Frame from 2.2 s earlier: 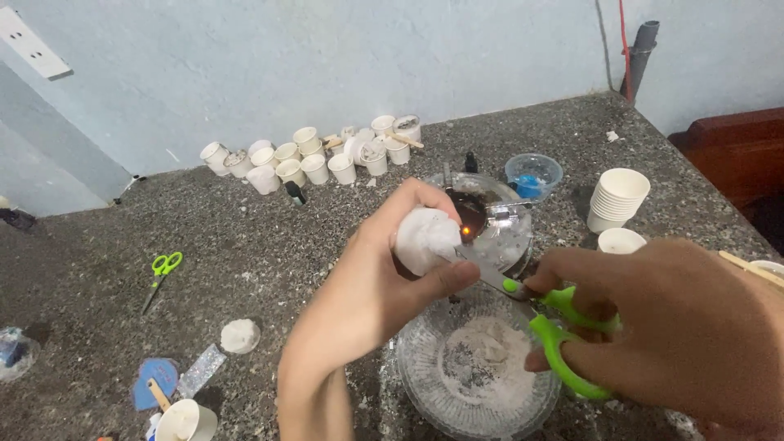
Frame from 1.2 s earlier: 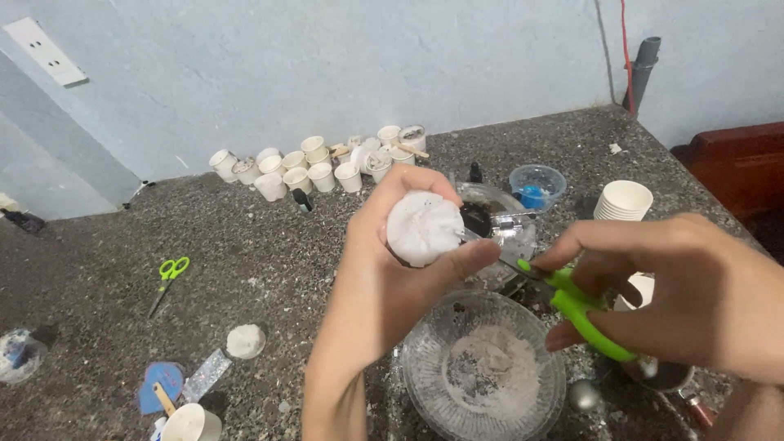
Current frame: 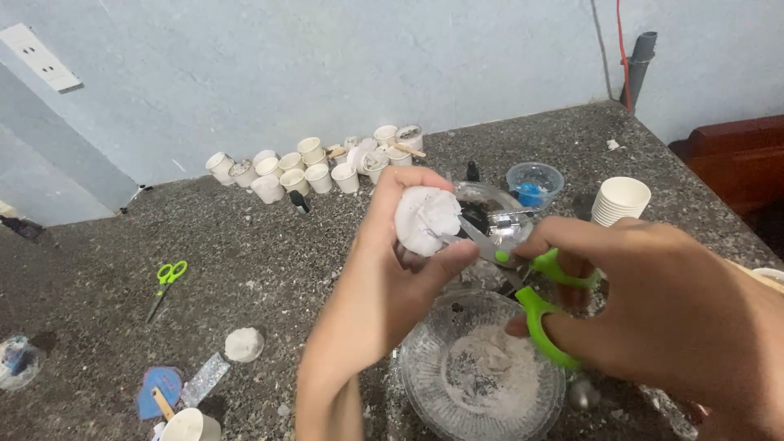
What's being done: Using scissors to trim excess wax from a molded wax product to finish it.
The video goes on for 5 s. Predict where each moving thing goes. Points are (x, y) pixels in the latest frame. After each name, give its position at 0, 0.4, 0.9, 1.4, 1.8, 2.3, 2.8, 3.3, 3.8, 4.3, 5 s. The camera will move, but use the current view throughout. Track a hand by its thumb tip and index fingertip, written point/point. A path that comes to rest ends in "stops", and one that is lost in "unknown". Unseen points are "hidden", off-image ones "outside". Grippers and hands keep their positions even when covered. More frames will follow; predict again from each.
white molded wax piece: (426, 219) (424, 219) (425, 224) (420, 226) (417, 226) (414, 231) (418, 236) (406, 244) (411, 225) (418, 220) (420, 221)
large green-handled scissors: (514, 269) (519, 267) (525, 271) (516, 270) (517, 272) (525, 283) (536, 288) (543, 295) (534, 297) (537, 280) (514, 274)
left hand: (476, 248)/(452, 203) (482, 241)/(454, 200) (483, 246)/(456, 210) (478, 247)/(443, 220) (480, 250)/(445, 219) (485, 263)/(444, 225) (490, 276)/(452, 224) (486, 286)/(447, 229) (472, 286)/(439, 206) (492, 292)/(442, 201) (489, 256)/(449, 207)
right hand: (530, 319)/(518, 264) (564, 301)/(529, 257) (568, 308)/(531, 260) (532, 315)/(526, 268) (563, 303)/(519, 258) (572, 311)/(530, 271) (571, 315)/(539, 278) (579, 322)/(538, 293) (570, 336)/(542, 298) (548, 336)/(541, 272) (528, 321)/(511, 263)

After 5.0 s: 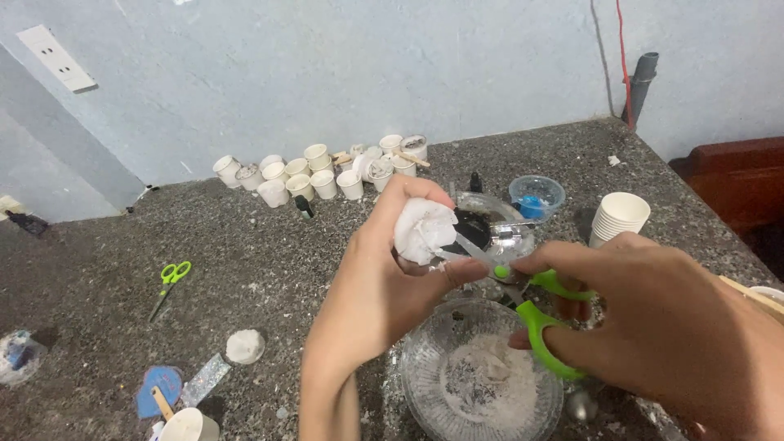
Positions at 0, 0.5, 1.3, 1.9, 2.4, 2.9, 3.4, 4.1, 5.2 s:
left hand: (491, 267)/(453, 218) (495, 278)/(453, 225) (502, 265)/(445, 204) (484, 250)/(457, 213) (484, 253)/(460, 211) (479, 255)/(450, 211) (486, 256)/(447, 213) (489, 262)/(442, 213) (486, 260)/(435, 213)
right hand: (527, 331)/(512, 274) (562, 328)/(524, 275) (565, 329)/(530, 283) (539, 327)/(521, 281) (506, 348)/(520, 287) (553, 325)/(518, 274) (561, 319)/(516, 268) (527, 334)/(523, 281) (564, 325)/(521, 271)

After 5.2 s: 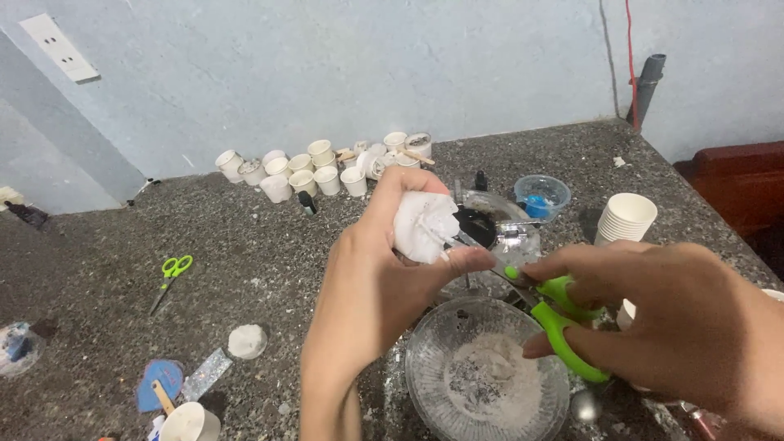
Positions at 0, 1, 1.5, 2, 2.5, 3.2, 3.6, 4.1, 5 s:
white molded wax piece: (425, 225) (446, 227) (436, 220) (426, 220) (441, 226) (430, 226) (432, 226) (433, 226) (420, 232)
large green-handled scissors: (527, 287) (531, 268) (534, 270) (564, 278) (543, 273) (580, 288) (567, 307) (528, 325) (559, 306)
left hand: (496, 259)/(445, 211) (512, 267)/(464, 212) (488, 248)/(449, 202) (455, 236)/(464, 182) (488, 259)/(476, 184) (467, 255)/(452, 190) (470, 258)/(454, 196) (471, 258)/(445, 205) (465, 265)/(435, 213)
right hand: (570, 325)/(527, 270) (566, 314)/(534, 260) (578, 307)/(541, 260) (600, 329)/(573, 274) (574, 314)/(536, 260) (606, 321)/(579, 287) (575, 368)/(571, 303) (546, 377)/(523, 320) (584, 352)/(566, 313)

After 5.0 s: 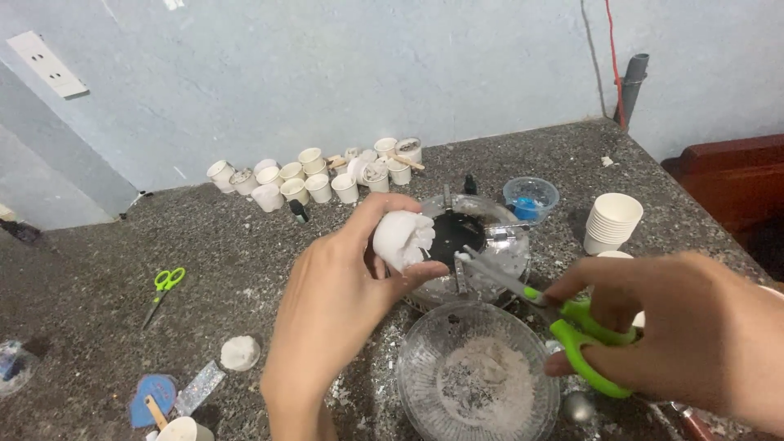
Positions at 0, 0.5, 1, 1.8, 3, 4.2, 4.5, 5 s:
white molded wax piece: (403, 239) (414, 244) (417, 240) (398, 223) (392, 228) (408, 246) (400, 246) (397, 250)
large green-handled scissors: (545, 307) (541, 306) (539, 301) (547, 282) (543, 271) (533, 263) stops
left hand: (447, 270)/(418, 220) (463, 284)/(433, 222) (469, 276)/(437, 218) (444, 243)/(424, 199) (447, 253)/(417, 201) (459, 286)/(438, 216) (450, 286)/(429, 211) (447, 291)/(427, 216)
right hand: (570, 353)/(553, 314) (567, 352)/(550, 307) (587, 336)/(553, 294) (564, 306)/(556, 289) (559, 305)/(552, 280) (566, 292)/(544, 269) (568, 298)/(543, 273) (562, 304)/(545, 270)

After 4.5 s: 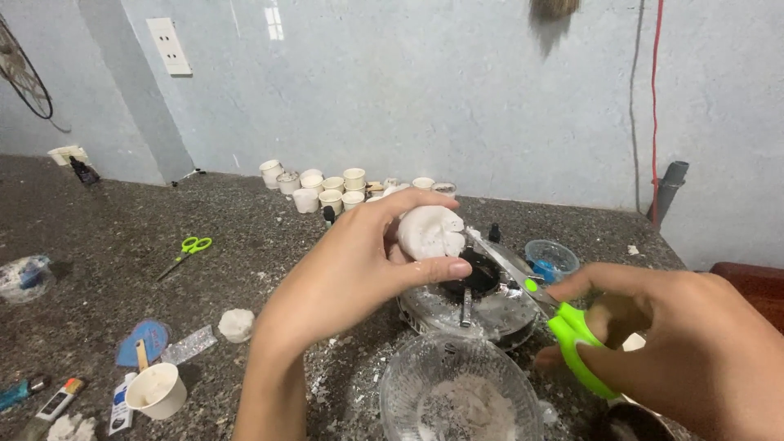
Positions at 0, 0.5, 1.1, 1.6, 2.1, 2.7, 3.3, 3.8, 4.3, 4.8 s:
white molded wax piece: (431, 233) (428, 234) (443, 237) (439, 236) (443, 242) (447, 244) (447, 242) (448, 243) (445, 247) (454, 250)
large green-handled scissors: (545, 301) (543, 305) (549, 303) (551, 308) (546, 311) (552, 309) (557, 310) (555, 316) (561, 322) (554, 315)
left hand: (469, 273)/(463, 214) (465, 275)/(460, 216) (484, 285)/(478, 211) (479, 282)/(475, 203) (480, 294)/(478, 208) (486, 293)/(482, 207) (485, 291)/(478, 201) (483, 295)/(480, 201) (473, 304)/(482, 204) (482, 308)/(494, 213)
right hand: (572, 343)/(552, 314) (566, 349)/(555, 313) (571, 351)/(555, 308) (593, 352)/(561, 315) (581, 359)/(554, 318) (582, 355)/(559, 307) (600, 349)/(564, 316) (597, 360)/(564, 319) (568, 375)/(570, 335) (586, 360)/(563, 325)

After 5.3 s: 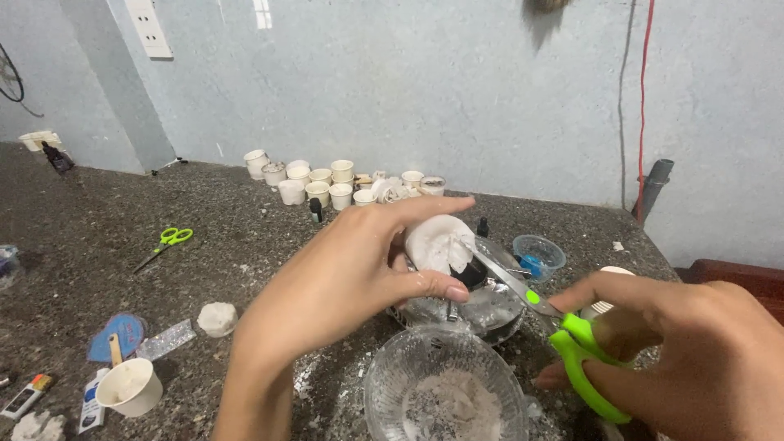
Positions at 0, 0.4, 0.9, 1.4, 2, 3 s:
large green-handled scissors: (549, 312) (542, 322) (543, 339) (530, 341) (526, 335) (559, 308)
left hand: (470, 305)/(478, 203) (472, 319)/(485, 221) (461, 306)/(472, 203) (463, 306)/(479, 209) (458, 306)/(481, 209) (455, 297)/(469, 202)
right hand: (588, 357)/(549, 307) (561, 365)/(536, 336) (541, 398)/(548, 357) (536, 401)/(530, 356) (534, 380)/(528, 354) (570, 350)/(552, 315)

